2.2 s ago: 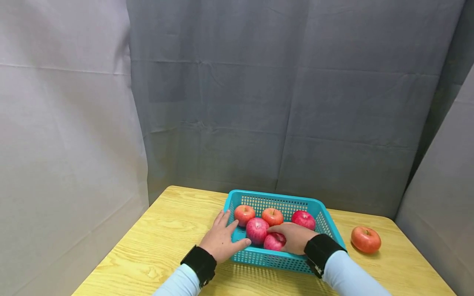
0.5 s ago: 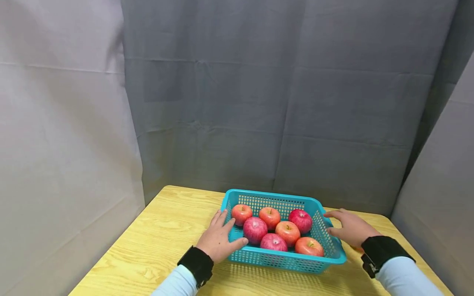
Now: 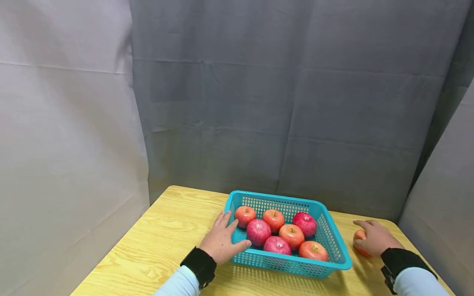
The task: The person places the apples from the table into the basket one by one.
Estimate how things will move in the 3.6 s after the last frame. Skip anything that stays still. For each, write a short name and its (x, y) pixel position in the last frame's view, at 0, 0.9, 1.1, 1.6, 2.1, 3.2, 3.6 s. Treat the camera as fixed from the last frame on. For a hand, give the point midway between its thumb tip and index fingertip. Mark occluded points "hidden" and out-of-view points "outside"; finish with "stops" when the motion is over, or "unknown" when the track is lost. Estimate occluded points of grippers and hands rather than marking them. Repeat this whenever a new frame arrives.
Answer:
orange-red apple: (364, 243) (362, 240) (363, 240) (363, 240) (363, 244) (330, 217) (303, 219)
right hand: (358, 230) (358, 234) (359, 235) (360, 235) (362, 237) (331, 210) (303, 213)

